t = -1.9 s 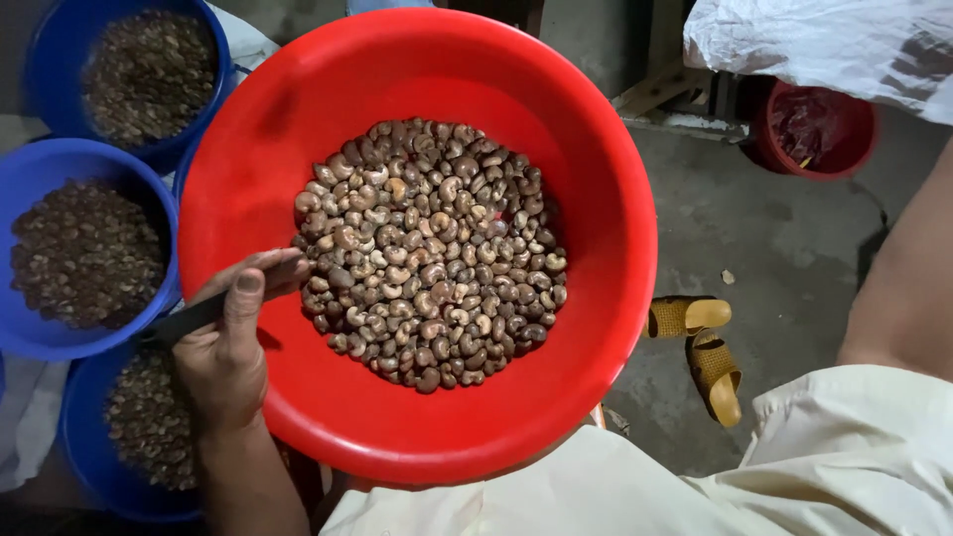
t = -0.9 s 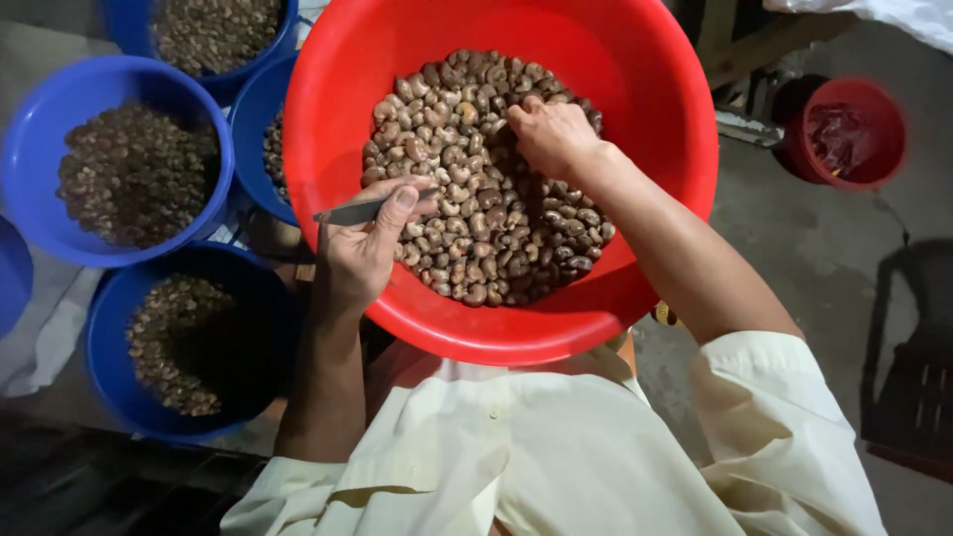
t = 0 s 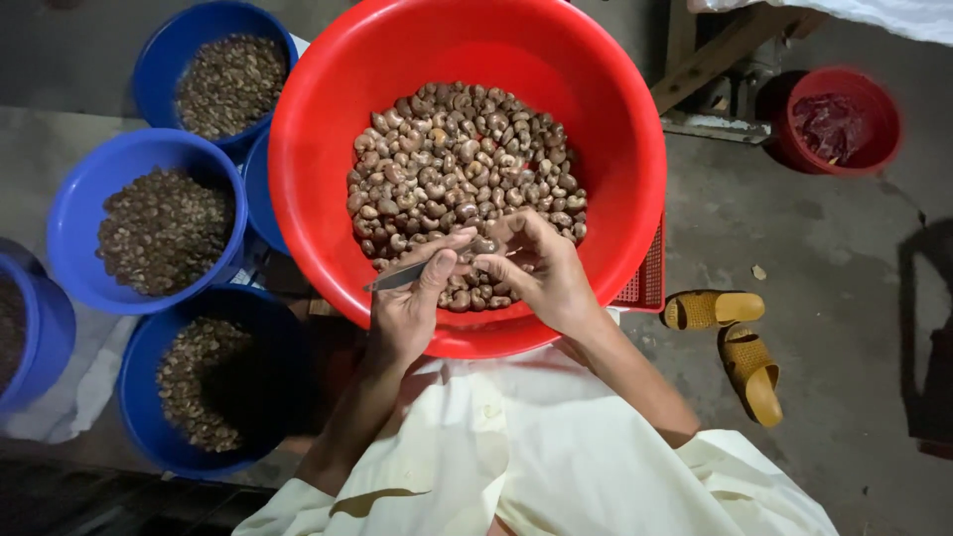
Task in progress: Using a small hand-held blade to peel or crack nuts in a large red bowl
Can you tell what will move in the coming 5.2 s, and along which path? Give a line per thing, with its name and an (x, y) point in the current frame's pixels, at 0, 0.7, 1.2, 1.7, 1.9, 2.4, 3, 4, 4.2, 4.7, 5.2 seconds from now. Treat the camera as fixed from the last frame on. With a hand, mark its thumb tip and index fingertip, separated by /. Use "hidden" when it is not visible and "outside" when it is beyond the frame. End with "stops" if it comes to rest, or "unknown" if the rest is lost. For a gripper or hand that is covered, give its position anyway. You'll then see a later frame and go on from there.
small dark metal blade: (414, 272) (413, 282) (408, 279) (412, 275) (415, 274) (411, 273) (390, 276) (410, 281) (405, 282) (405, 283) (415, 282)
brown cashew nut: (482, 246) (485, 250) (546, 219) hidden hidden hidden hidden hidden hidden hidden hidden
brown cashew nut: hidden hidden hidden hidden hidden hidden (483, 193) (480, 256) (483, 252) (483, 256) (477, 259)
left hand: (450, 255)/(470, 241) (452, 264)/(466, 249) (450, 258)/(466, 245) (447, 259)/(468, 247) (450, 260)/(474, 250) (442, 256)/(468, 247) (425, 250)/(442, 230) (451, 264)/(466, 246) stops
right hand: (480, 260)/(492, 232) (476, 270)/(487, 247) (540, 231)/(547, 218) (674, 193)/(675, 197) (677, 188)/(674, 188) (524, 161)/(512, 135) (483, 218)/(487, 195) (489, 267)/(482, 228) (491, 268)/(485, 230) (490, 270)/(486, 230) (478, 274)/(478, 229)

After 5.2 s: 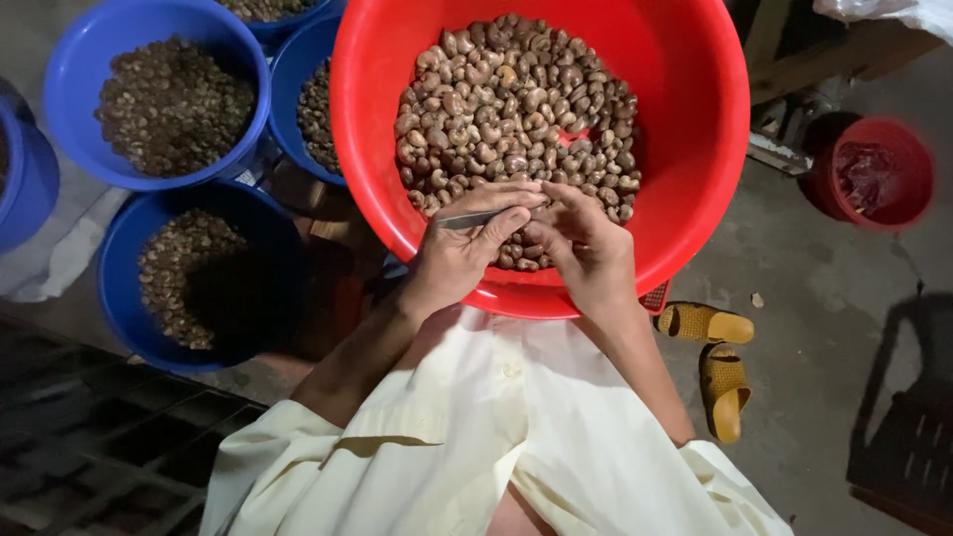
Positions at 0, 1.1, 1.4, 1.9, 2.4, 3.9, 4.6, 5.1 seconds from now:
brown cashew nut: (538, 213) (590, 205) (743, 211) hidden hidden hidden hidden hidden
left hand: (526, 213)/(539, 199) (523, 205)/(539, 191) (517, 205)/(536, 195) (510, 201)/(530, 191) (507, 203)/(531, 196) (524, 213)/(539, 203) (517, 206)/(539, 196) (517, 204)/(534, 194)
right hand: (533, 229)/(548, 181) (592, 216)/(591, 181) (779, 193)/(784, 179) (745, 185)/(759, 176) (550, 87)/(563, 62) (539, 233)/(552, 183) (525, 235)/(555, 192) (522, 236)/(553, 193)

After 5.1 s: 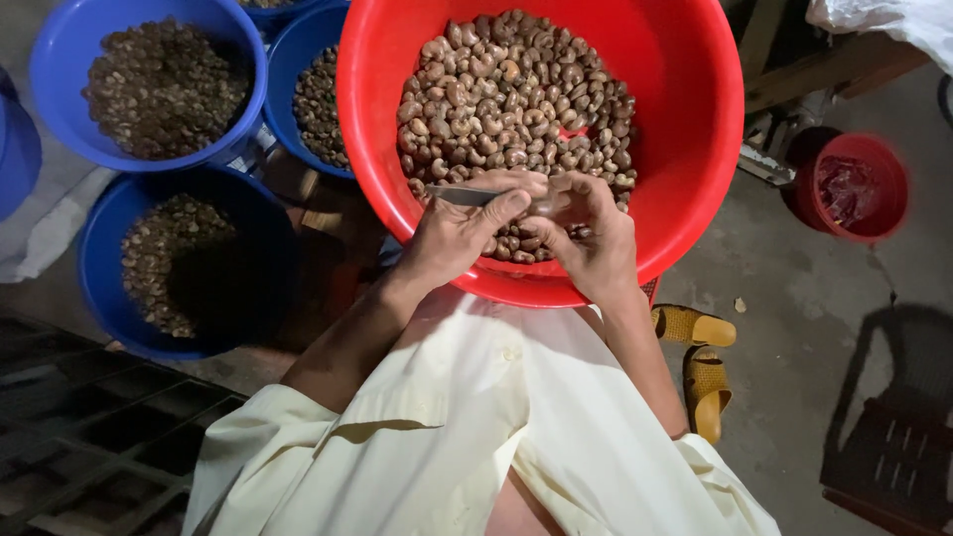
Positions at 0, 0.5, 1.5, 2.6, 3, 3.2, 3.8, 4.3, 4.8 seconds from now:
brown cashew nut: (542, 205) (542, 200) (537, 207) (550, 200) (552, 201) (571, 200) hidden hidden hidden
right hand: (523, 224)/(556, 182) (532, 215)/(560, 176) (525, 222)/(553, 182) (553, 220)/(558, 172) (557, 220)/(557, 173) (569, 217)/(573, 173) (712, 207)/(712, 216) (780, 77)/(782, 56) (567, 113)/(563, 82)

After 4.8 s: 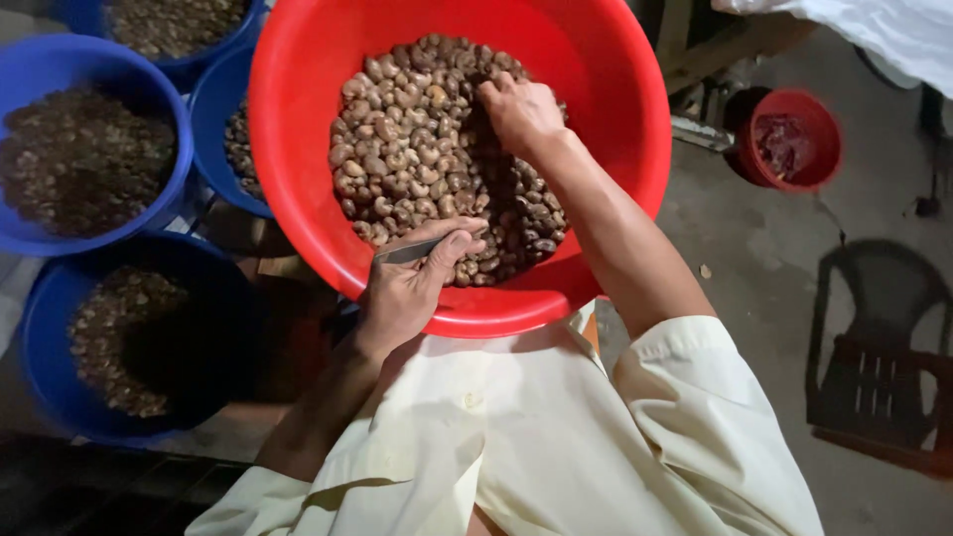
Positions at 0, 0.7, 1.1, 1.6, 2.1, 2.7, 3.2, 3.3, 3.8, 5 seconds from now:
small dark metal blade: (418, 250) (395, 247) (394, 245) (388, 242) (381, 246) (398, 245) (401, 252) (395, 251) (394, 248) (406, 242)
brown cashew nut: hidden (485, 206) (480, 208) (458, 210) (483, 202) (469, 215) (479, 203) (476, 203) (484, 209) hidden
left hand: (460, 236)/(480, 227) (442, 221)/(456, 208) (444, 225)/(453, 208) (437, 220)/(436, 204) (438, 219)/(442, 206) (448, 224)/(459, 208) (454, 236)/(469, 216) (446, 229)/(461, 210) (444, 224)/(458, 206) (450, 225)/(470, 213)
right hand: (503, 121)/(495, 92) (487, 218)/(483, 182) (483, 232)/(471, 191) (472, 231)/(470, 177) (487, 230)/(476, 187) (468, 238)/(467, 194) (493, 224)/(472, 194) (496, 220)/(473, 196) (489, 229)/(485, 196) (563, 96)/(552, 63)

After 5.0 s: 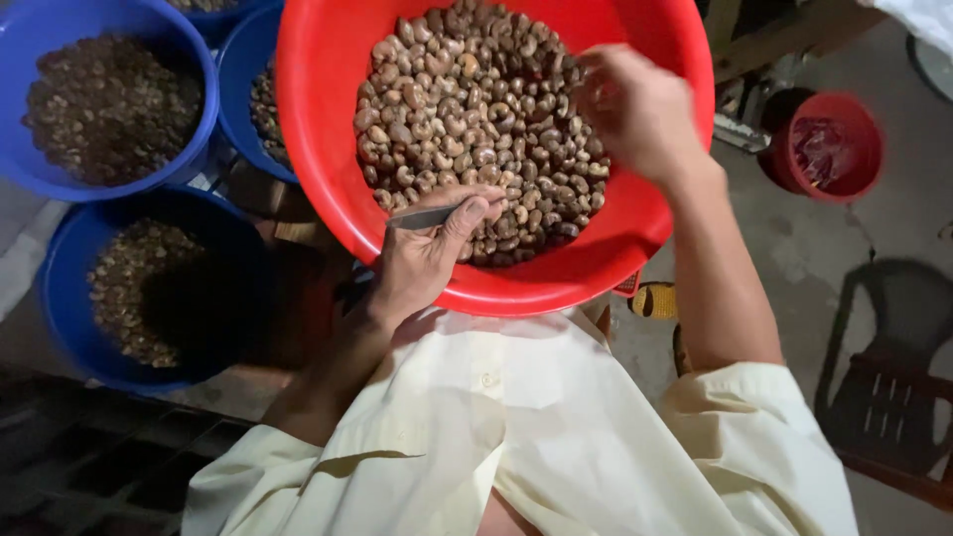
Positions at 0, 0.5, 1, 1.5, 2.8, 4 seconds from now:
small dark metal blade: (432, 217) (433, 221) (392, 207) (420, 215) (433, 224) (443, 235)
brown cashew nut: hidden hidden (487, 161) (501, 182) (506, 209) (508, 207)
left hand: (478, 204)/(499, 194) (480, 206)/(496, 200) (430, 181)/(456, 164) (465, 195)/(483, 169) (477, 211)/(497, 197) (495, 221)/(507, 205)
right hand: (605, 81)/(597, 45) (539, 118)/(533, 109) (495, 182)/(489, 172) (506, 195)/(500, 185) (505, 220)/(504, 191) (509, 222)/(512, 184)

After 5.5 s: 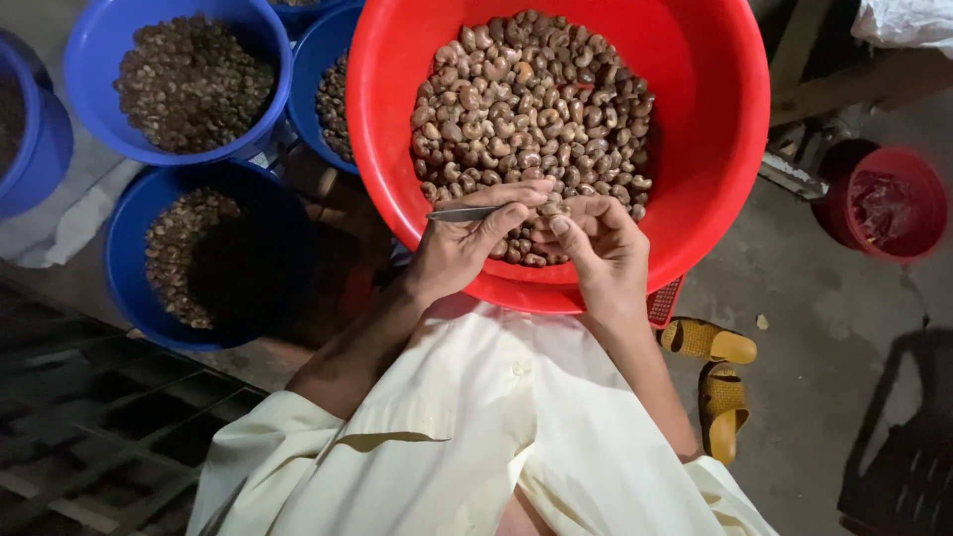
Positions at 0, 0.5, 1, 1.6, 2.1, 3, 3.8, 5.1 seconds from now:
small dark metal blade: (472, 213) (466, 205) (518, 300) (529, 307) (467, 82) (463, 40) (500, 66) (494, 57)
brown cashew nut: (552, 208) (552, 211) (731, 241) hidden hidden hidden hidden hidden
brown cashew nut: hidden hidden hidden hidden hidden (517, 92) (562, 66) (559, 66)
left hand: (525, 210)/(546, 196) (520, 202)/(543, 191) (551, 290)/(557, 241) (561, 286)/(571, 246) (501, 76)/(509, 55) (497, 32)/(507, 27) (553, 66)/(570, 55) (541, 57)/(564, 45)
right hand: (557, 221)/(560, 207) (557, 224)/(572, 215) (758, 225)/(751, 239) (701, 227)/(691, 240) (874, 147)/(860, 160) (517, 126)/(509, 110) (561, 77)/(571, 53) (554, 76)/(571, 58)

